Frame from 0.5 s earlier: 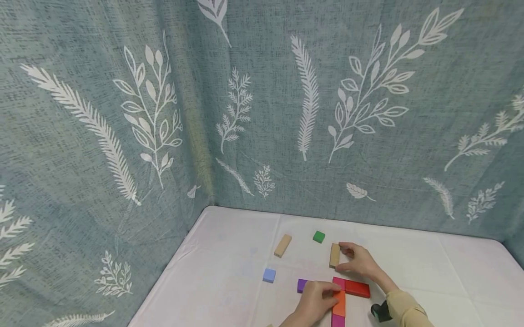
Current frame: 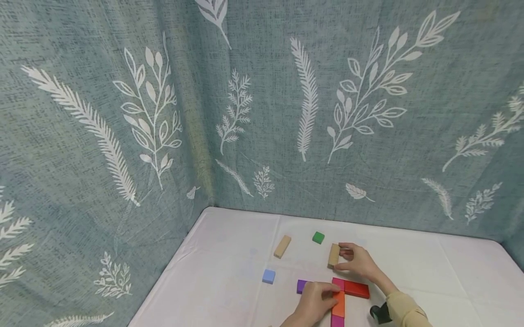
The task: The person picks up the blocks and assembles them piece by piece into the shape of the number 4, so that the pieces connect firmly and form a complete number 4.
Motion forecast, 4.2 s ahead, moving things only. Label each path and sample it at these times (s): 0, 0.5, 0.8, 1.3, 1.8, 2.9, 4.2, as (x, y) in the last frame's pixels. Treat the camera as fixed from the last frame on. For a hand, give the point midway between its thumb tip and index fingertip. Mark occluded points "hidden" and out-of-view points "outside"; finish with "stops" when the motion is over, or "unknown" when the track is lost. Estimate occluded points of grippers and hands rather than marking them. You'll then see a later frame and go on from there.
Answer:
plain wooden rectangular block: (333, 256) (336, 251) (339, 250) (339, 253) (337, 259) (338, 266) (338, 266)
right hand: (323, 253) (326, 249) (329, 249) (328, 250) (326, 256) (327, 263) (331, 258)

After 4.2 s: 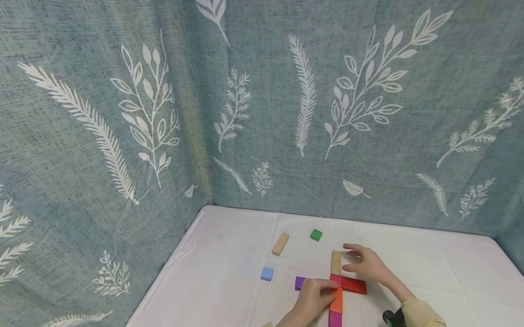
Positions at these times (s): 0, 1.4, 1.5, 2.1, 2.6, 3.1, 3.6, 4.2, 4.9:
left hand: (326, 287) (326, 285) (326, 285) (325, 287) (325, 287) (325, 287) (325, 288) (323, 285) (300, 264)
right hand: (329, 254) (331, 259) (329, 262) (326, 270) stops

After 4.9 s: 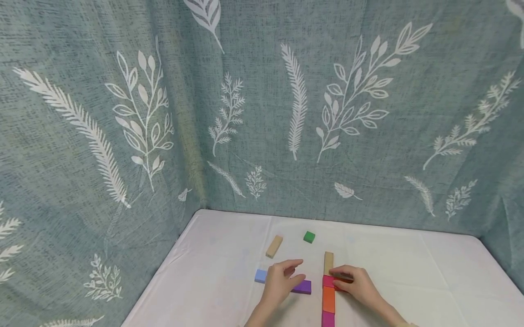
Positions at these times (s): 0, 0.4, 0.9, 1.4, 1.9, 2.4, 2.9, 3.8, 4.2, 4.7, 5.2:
purple rectangular block: (301, 287) (301, 287) (301, 287) (301, 287) (301, 287) (301, 285) (303, 282) (307, 263) (309, 272) (311, 277) (313, 278)
left hand: (293, 265) (285, 266) (283, 277) (284, 279) (283, 281) (284, 281) (286, 279) (289, 259) (293, 266) (294, 272) (295, 272)

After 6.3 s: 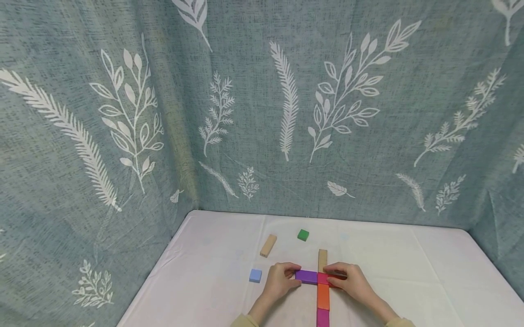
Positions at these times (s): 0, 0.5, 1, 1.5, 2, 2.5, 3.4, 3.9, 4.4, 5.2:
left hand: (290, 272) (287, 269) (279, 262) (256, 254) (241, 258) (243, 266) (247, 270) stops

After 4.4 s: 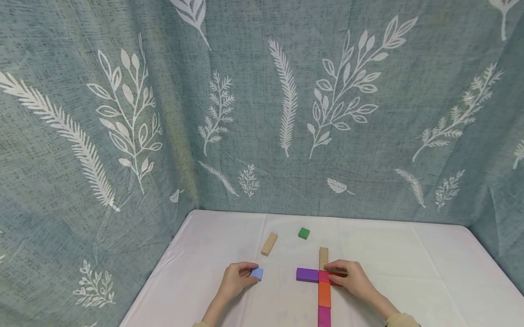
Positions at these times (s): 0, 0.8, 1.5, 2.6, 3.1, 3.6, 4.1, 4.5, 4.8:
light blue square block: (257, 274) (259, 272) (271, 264) (286, 254) (287, 256) (288, 261) (289, 264) (288, 269) (289, 269)
left hand: (248, 270) (250, 267) (261, 258) (276, 250) (278, 252) (279, 256) (280, 259) (279, 263) (279, 264)

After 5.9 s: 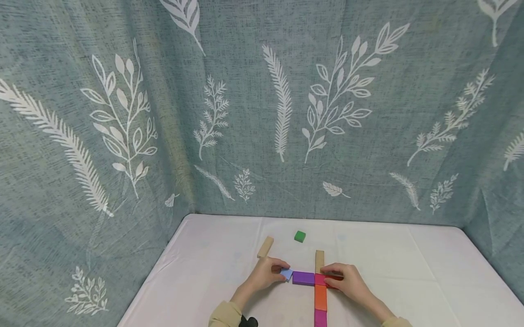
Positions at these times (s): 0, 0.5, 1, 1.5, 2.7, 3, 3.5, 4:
left hand: (277, 270) (277, 270) (277, 270) (276, 268) (256, 229) (253, 223) (252, 234) (254, 244)

